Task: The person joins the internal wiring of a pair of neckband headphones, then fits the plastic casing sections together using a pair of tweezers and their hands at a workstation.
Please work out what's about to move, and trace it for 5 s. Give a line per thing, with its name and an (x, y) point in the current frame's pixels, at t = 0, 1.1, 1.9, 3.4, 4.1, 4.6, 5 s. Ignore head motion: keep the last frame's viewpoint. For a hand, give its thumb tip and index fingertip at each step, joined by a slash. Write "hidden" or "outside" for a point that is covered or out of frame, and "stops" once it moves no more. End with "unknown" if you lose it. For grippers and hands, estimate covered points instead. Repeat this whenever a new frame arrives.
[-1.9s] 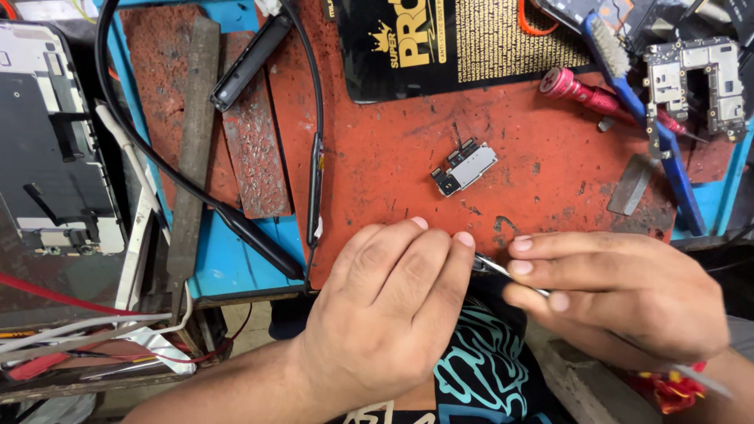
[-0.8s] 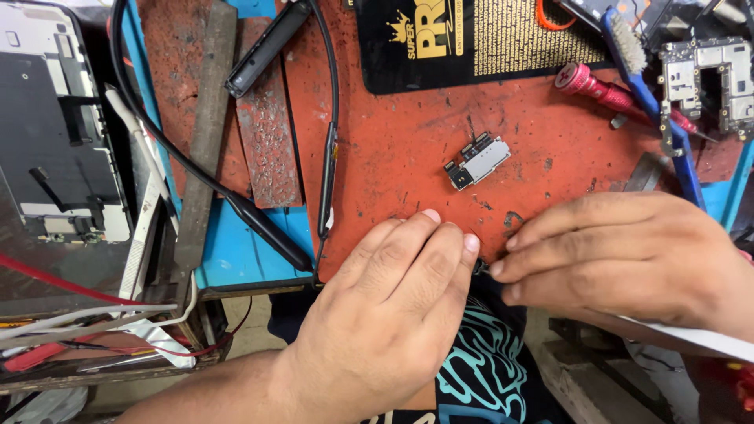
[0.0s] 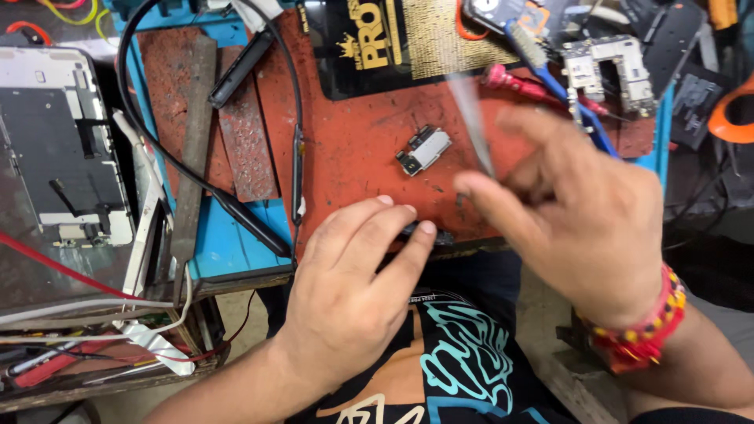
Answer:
black plastic casing piece: (415, 232) (420, 182) (420, 182) (414, 210) (415, 215) stops
silver metal tweezers: (471, 124) (432, 132) stops
silver metal tweezers: hidden hidden hidden (601, 283) (538, 286) (540, 278) (525, 290)
left hand: (410, 270)/(428, 226) (52, 401)/(41, 394) (127, 383)/(124, 362) (386, 269)/(398, 226) (394, 276)/(397, 214) (397, 267)/(393, 214) (396, 264)/(393, 210)
right hand: (473, 190)/(510, 135) (602, 255)/(616, 234) (535, 256)/(549, 247) (538, 288)/(557, 282) (463, 254)/(478, 252) (459, 246)/(485, 250) (454, 243)/(479, 256)

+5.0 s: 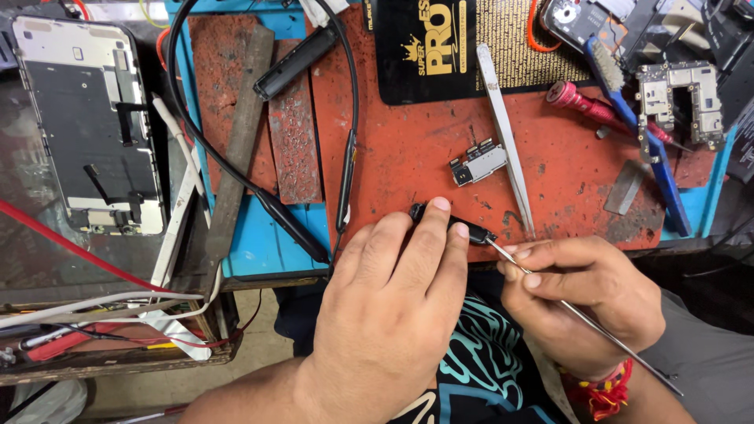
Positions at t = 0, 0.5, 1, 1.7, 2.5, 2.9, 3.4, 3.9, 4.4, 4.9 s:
black plastic casing piece: (454, 225) (455, 226) (467, 234) (467, 233) (468, 233) (470, 231) (467, 231) (462, 244) (506, 268) (507, 260)
silver metal tweezers: (583, 317) (581, 321) (564, 329) (567, 320) (586, 311) (575, 314) (549, 319) (594, 356) (558, 347) (550, 348)
left hand: (453, 278)/(455, 220) (454, 287)/(458, 225) (467, 297)/(468, 239) (465, 297)/(467, 242) (463, 294)/(468, 242) (467, 294)/(466, 240) (463, 295)/(461, 243) (462, 302)/(473, 257) (495, 313)/(494, 273) (493, 319)/(497, 281)
right hand: (504, 258)/(534, 275) (504, 264)/(534, 280) (507, 271)/(532, 275) (508, 275)/(534, 275) (516, 265)/(544, 262) (509, 258)/(548, 277) (500, 252)/(536, 286) (557, 254)/(561, 252) (523, 259)/(542, 248) (518, 262)/(540, 262)

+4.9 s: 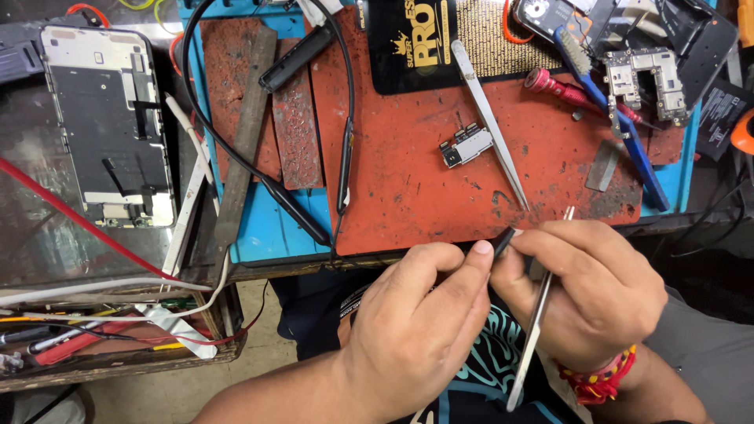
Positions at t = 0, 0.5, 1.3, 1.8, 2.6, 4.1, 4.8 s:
black plastic casing piece: (500, 245) (511, 271) (451, 223) (451, 218) stops
silver metal tweezers: (540, 310) (565, 324) (567, 284) (561, 275) (538, 277) (511, 274) (573, 136)
left hand: (485, 286)/(486, 246) (491, 321)/(499, 275) (440, 234)/(429, 225) (438, 231)/(427, 227) (437, 241)/(426, 229) (440, 248)/(427, 236) (440, 234)/(429, 231)
right hand: (506, 235)/(525, 231) (516, 257)/(533, 255) (512, 255)/(539, 257) (487, 240)/(526, 253) (476, 244)/(508, 252) (478, 223)/(483, 215) (563, 157)/(598, 127)

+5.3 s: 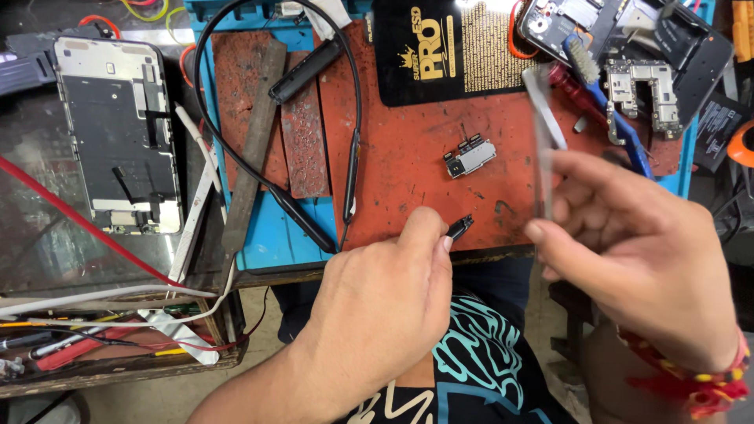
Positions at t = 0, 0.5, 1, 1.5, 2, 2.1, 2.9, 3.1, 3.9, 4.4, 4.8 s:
silver metal tweezers: (543, 177) (585, 287) (577, 281) (583, 268) (582, 274) (567, 289) (559, 294) (544, 300) (561, 286) (551, 297) (515, 286)
right hand: (537, 229)/(542, 166) (502, 256)/(524, 258) (491, 251)/(513, 247) (493, 248)/(516, 245) (491, 239)/(516, 243) (488, 237)/(515, 248) (480, 248)/(511, 259) (473, 249)/(501, 258) (484, 246)/(511, 257) (481, 234)/(510, 251) (482, 237)/(490, 218)

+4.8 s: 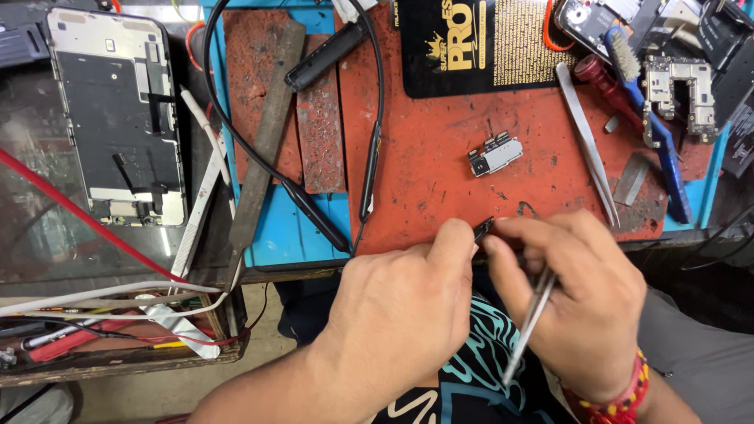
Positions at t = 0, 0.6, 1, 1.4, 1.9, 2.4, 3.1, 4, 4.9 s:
silver metal tweezers: (541, 297) (525, 295) (517, 287) (515, 284) (556, 287) (597, 297) (585, 301) (596, 300) (602, 294)
left hand: (466, 264)/(452, 257) (452, 282)/(460, 241) (450, 285)/(474, 214) (446, 288)/(472, 216) (444, 286)/(470, 216) (446, 288)/(472, 215) (446, 285)/(471, 213) (447, 289)/(473, 214) (453, 279)/(474, 215)
right hand: (504, 241)/(515, 222) (489, 233)/(501, 225) (484, 228)/(498, 221) (491, 229)/(498, 227) (530, 233)/(546, 233) (520, 261)/(556, 266) (505, 258)/(542, 269) (516, 252)/(557, 271) (510, 258)/(541, 265)

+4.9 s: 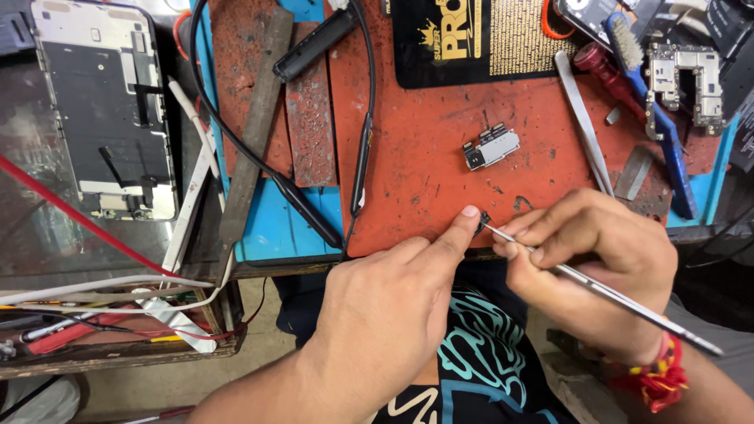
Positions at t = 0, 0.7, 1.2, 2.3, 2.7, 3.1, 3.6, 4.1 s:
black plastic casing piece: (482, 223) (479, 225) (470, 235) (471, 228) stops
silver metal tweezers: (601, 290) (543, 311) (599, 292) (604, 277) (574, 293) (606, 276) (602, 281) (639, 280)
left hand: (448, 275)/(469, 209) (459, 271)/(471, 210) (456, 266)/(456, 228) (431, 279)/(453, 220) (434, 285)/(454, 219) (431, 280)/(456, 220) (430, 282)/(456, 219) (440, 286)/(463, 222)
right hand: (506, 253)/(539, 260) (484, 264)/(516, 278) (511, 260)/(542, 263) (507, 248)/(537, 259) (490, 243)/(527, 258) (507, 248)/(536, 256) (504, 244)/(537, 258) (560, 251)/(588, 277)

